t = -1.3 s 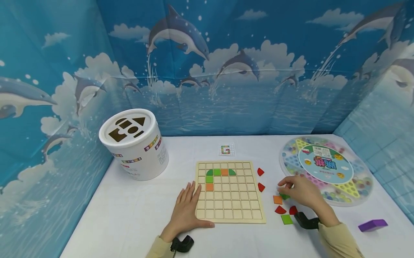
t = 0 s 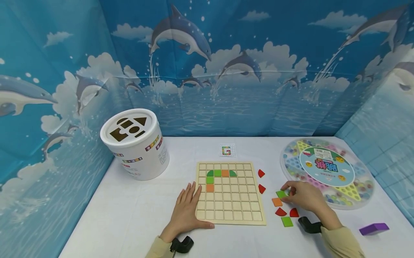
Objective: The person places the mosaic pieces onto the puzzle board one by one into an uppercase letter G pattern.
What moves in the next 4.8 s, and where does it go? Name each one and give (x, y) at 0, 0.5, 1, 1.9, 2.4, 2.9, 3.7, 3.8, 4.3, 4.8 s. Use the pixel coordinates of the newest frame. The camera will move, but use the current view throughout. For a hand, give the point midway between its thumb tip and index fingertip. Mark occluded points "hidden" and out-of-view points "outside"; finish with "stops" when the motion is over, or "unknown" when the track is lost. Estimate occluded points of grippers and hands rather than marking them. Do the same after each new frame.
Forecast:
light green square tile: (281, 194) (278, 193) (278, 192) (274, 187) (245, 189) (218, 195) (210, 196) stops
right hand: (287, 197) (286, 195) (287, 196) (280, 187) (253, 191) (227, 197) (219, 196) stops

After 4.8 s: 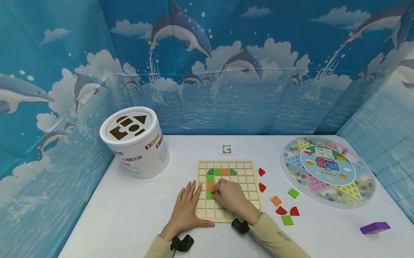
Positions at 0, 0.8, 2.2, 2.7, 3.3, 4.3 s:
red quarter-circle tile: (262, 187) hidden (263, 186) (262, 185) (264, 186) (226, 191)
right hand: (218, 195) (240, 190) (269, 187) (269, 187) (271, 188) (232, 195)

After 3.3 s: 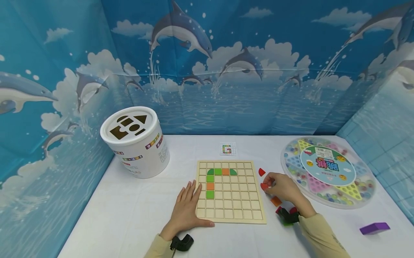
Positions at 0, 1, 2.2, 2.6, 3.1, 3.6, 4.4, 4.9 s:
red quarter-circle tile: (264, 186) (226, 191) (209, 203) stops
right hand: (271, 188) (232, 195) (216, 203) (215, 203) (216, 204) (217, 204) (230, 204) (281, 191)

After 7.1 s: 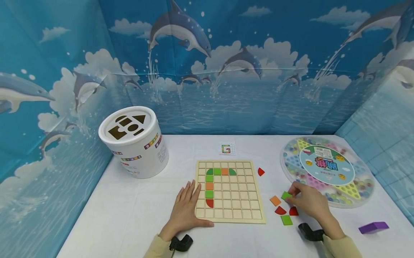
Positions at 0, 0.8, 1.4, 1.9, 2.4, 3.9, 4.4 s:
light green square tile: (286, 196) (253, 195) (223, 200) (219, 201) stops
right hand: (294, 199) (259, 197) (231, 202) (225, 201) (225, 203) (226, 204) (246, 200)

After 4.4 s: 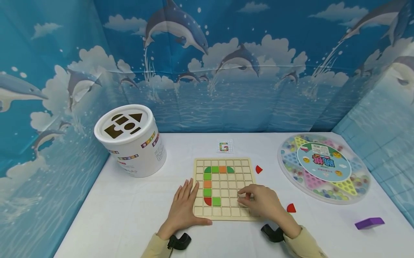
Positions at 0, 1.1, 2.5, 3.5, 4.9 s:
orange square tile: hidden (272, 195) (261, 188) (225, 200) (224, 202)
right hand: (244, 198) (277, 197) (267, 190) (232, 200) (231, 201)

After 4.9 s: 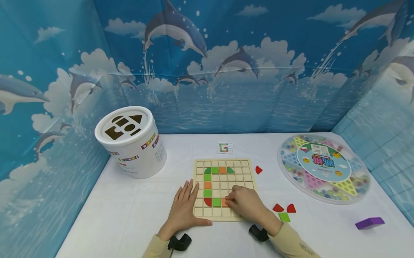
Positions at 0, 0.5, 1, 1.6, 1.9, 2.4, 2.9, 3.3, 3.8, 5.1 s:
red quarter-circle tile: (291, 209) (291, 209) (290, 209) (289, 209) (288, 205) (289, 204) (286, 204) (268, 195) (240, 197) (234, 202)
right hand: (232, 201) (234, 202) (270, 199) (297, 210) (293, 208) (293, 208) (291, 206) (272, 196) (245, 198) (240, 202)

